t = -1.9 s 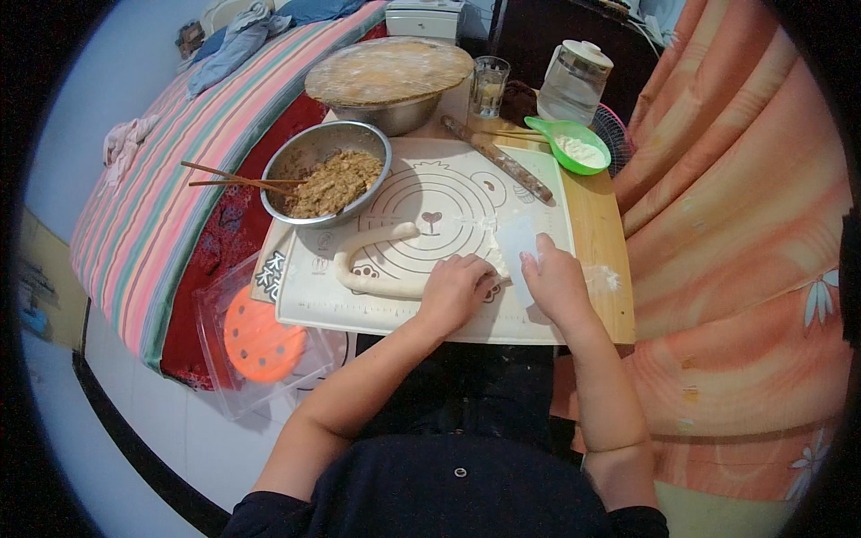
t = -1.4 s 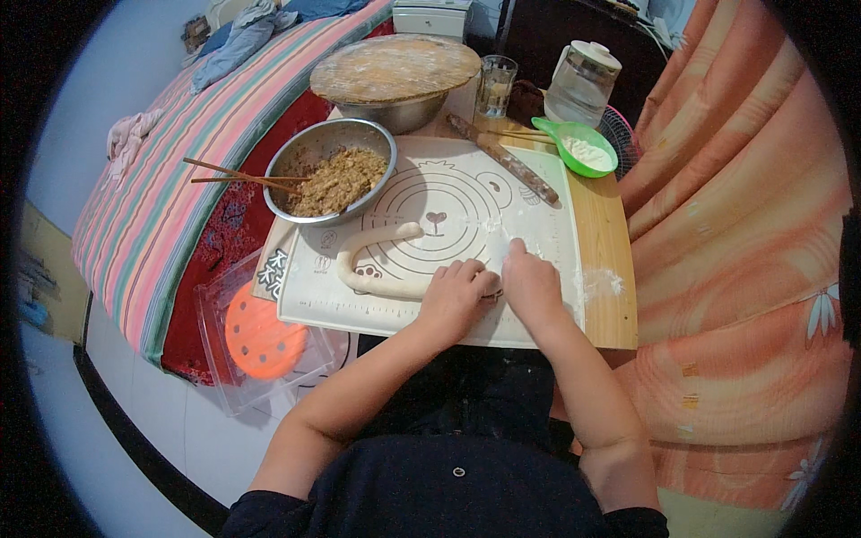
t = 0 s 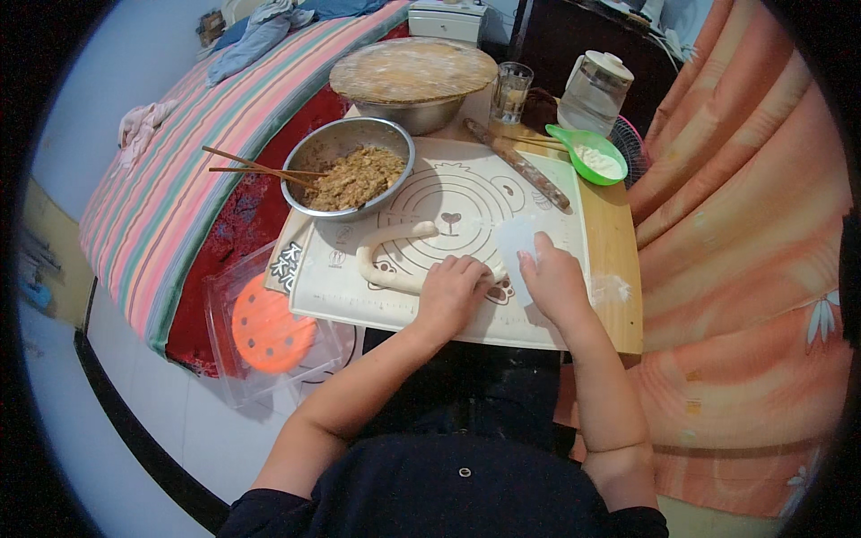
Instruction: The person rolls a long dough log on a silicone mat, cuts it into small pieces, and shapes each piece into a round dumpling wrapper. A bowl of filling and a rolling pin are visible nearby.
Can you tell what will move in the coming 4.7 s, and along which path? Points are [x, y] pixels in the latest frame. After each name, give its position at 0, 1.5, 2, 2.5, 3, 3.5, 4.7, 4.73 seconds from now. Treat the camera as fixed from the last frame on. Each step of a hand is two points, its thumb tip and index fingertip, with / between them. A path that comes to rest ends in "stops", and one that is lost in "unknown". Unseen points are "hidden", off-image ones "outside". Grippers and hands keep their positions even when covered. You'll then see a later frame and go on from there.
white plastic dough scraper: [515, 253] [500, 242] [514, 244] [530, 231] [608, 250] [593, 263] [489, 257] [497, 258]
left hand: [487, 285]/[485, 276] [458, 286]/[455, 270] [480, 277]/[478, 266] [482, 279]/[479, 271] [516, 290]/[521, 276] [495, 264]/[501, 242] [473, 298]/[476, 281] [472, 298]/[475, 281]
right hand: [521, 254]/[534, 252] [504, 241]/[515, 238] [516, 238]/[529, 235] [535, 225]/[549, 223] [613, 243]/[617, 244] [597, 256]/[603, 259] [497, 260]/[509, 257] [502, 258]/[515, 255]

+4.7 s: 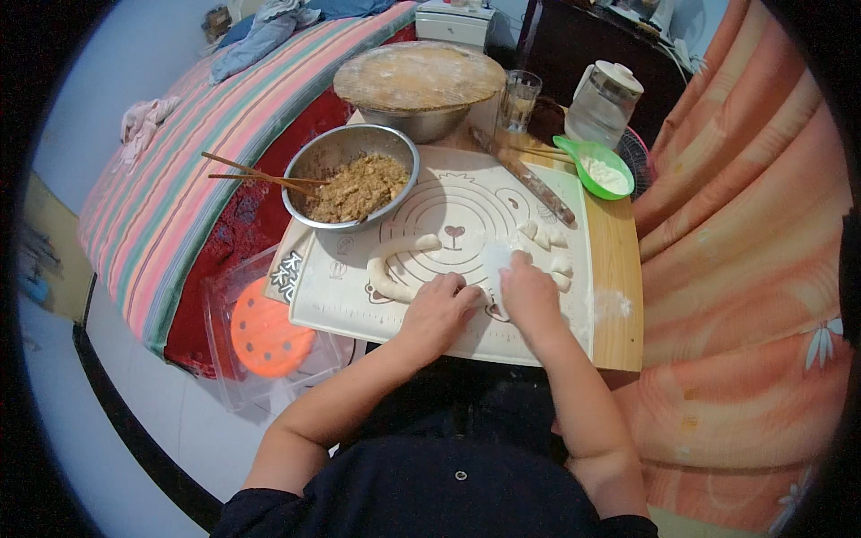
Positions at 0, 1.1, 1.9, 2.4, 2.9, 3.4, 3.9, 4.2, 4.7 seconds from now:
white plastic dough scraper: [498, 272] [500, 244] [483, 260] [488, 255] [483, 251] [490, 253] [480, 262] [463, 256] [463, 254]
long dough log: [397, 289] [401, 285] [401, 288] [395, 280] [388, 278] [374, 295] [387, 297] [388, 298] [384, 289]
left hand: [471, 312]/[475, 295] [476, 286]/[473, 273] [473, 303]/[474, 288] [469, 284]/[461, 273] [431, 299]/[425, 281] [439, 295]/[432, 279] [461, 294]/[458, 286] [457, 300]/[457, 288] [446, 288]/[438, 277]
right hand: [503, 272]/[515, 269] [504, 239]/[515, 236] [487, 262]/[501, 259] [492, 254]/[506, 250] [486, 253]/[498, 249] [493, 249]/[506, 245] [485, 261]/[498, 256] [469, 261]/[481, 255] [469, 251]/[484, 245]

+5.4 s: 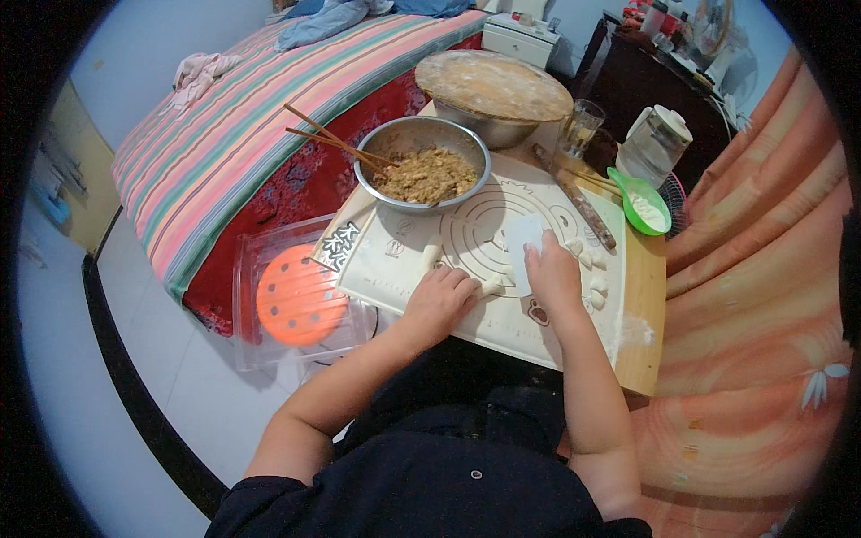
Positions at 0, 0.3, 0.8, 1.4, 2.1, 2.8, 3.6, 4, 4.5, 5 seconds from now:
white plastic dough scraper: [523, 249] [510, 269] [497, 257] [492, 257] [480, 250] [499, 255] [488, 249] [470, 244] [495, 242] [475, 264]
left hand: [473, 301]/[477, 287] [476, 304]/[483, 290] [464, 307]/[477, 279] [468, 282]/[468, 271] [457, 290]/[457, 269] [474, 287]/[477, 273] [464, 273]/[458, 262] [460, 280]/[458, 263] [456, 288]/[457, 271] [458, 293]/[460, 280]
right hand: [527, 248]/[540, 247] [514, 268]/[529, 264] [502, 256]/[515, 252] [497, 254]/[511, 249] [483, 256]/[494, 254] [505, 254]/[518, 250] [493, 244]/[507, 242] [474, 246]/[484, 246] [498, 242]/[512, 241] [481, 263]/[493, 258]

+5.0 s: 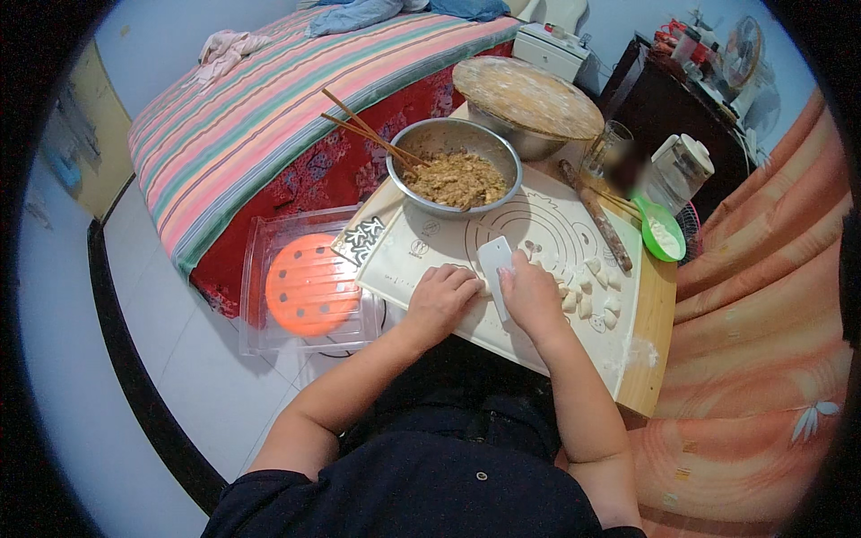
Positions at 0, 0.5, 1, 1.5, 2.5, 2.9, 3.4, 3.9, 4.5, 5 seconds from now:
white plastic dough scraper: [496, 272] [510, 253] [483, 262] [502, 253] [485, 256] [460, 270] [493, 258] [635, 316] [648, 356] [648, 359]
long dough log: [455, 284] [453, 282] [448, 281] [446, 283] [439, 280] [428, 283] hidden hidden hidden hidden
left hand: [476, 299]/[480, 286] [472, 293]/[469, 277] [474, 285]/[467, 275] [455, 297]/[456, 279] [448, 289]/[443, 273] [449, 288]/[442, 275] [432, 295]/[432, 280] [501, 263]/[503, 247] [542, 293]/[549, 257] [544, 272]/[554, 245]
right hand: [503, 272]/[514, 268] [513, 252]/[525, 251] [488, 268]/[499, 264] [506, 251]/[517, 250] [492, 256]/[504, 255] [470, 267]/[483, 265] [500, 254]/[514, 253] [638, 313]/[642, 308] [647, 357]/[649, 353] [645, 357]/[654, 351]

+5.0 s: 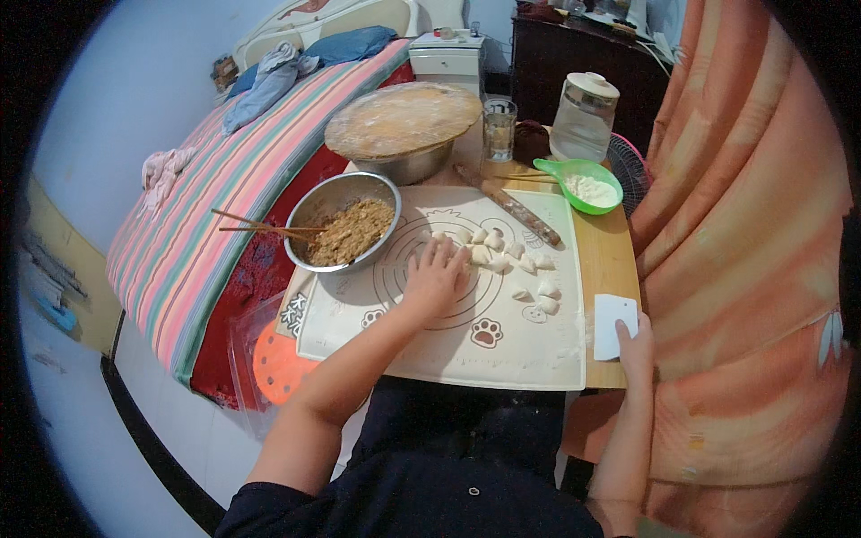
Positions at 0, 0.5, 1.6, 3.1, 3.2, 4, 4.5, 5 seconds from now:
white plastic dough scraper: [615, 325] [601, 307] stops
small dough piece: hidden hidden hidden [530, 311] [526, 317] [520, 319] [524, 314] [547, 311]
left hand: [472, 280]/[473, 250] [500, 290]/[503, 255] [428, 281]/[413, 257] [474, 325]/[486, 305] [468, 328]/[478, 306] [457, 328]/[465, 304] [455, 313]/[469, 293] [505, 324]/[523, 305]
right hand: [619, 321]/[630, 310] [600, 225]/[598, 213] [492, 201]/[488, 196] [533, 326]/[531, 300] [530, 328]/[529, 302] [515, 327]/[514, 306] [522, 318]/[518, 297] [551, 309]/[550, 292]

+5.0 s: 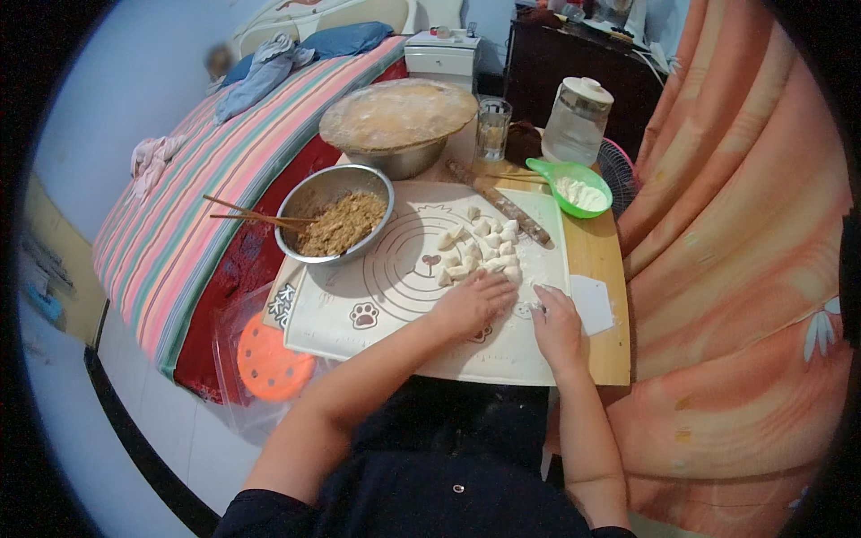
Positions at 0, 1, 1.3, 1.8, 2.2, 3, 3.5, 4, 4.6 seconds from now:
small dough piece: hidden hidden hidden hidden [477, 288] [478, 309] [477, 311] [469, 313] [482, 329]
small dough piece: hidden hidden hidden [430, 286] [435, 280] [432, 305] [440, 300] [438, 297] [391, 306]
left hand: [493, 320]/[512, 302] [415, 284]/[419, 269] [422, 334]/[413, 299] [431, 301]/[433, 279] [436, 294]/[436, 281] [438, 318]/[445, 297] [430, 309]/[433, 282] [428, 303]/[433, 289] [405, 320]/[410, 301]
right hand: [540, 306]/[538, 289] [515, 226]/[510, 217] [446, 337]/[443, 316] [505, 317]/[500, 298] [474, 305]/[471, 282] [472, 323]/[467, 297] [474, 320]/[472, 293] [473, 311]/[473, 295] [474, 351]/[473, 321]

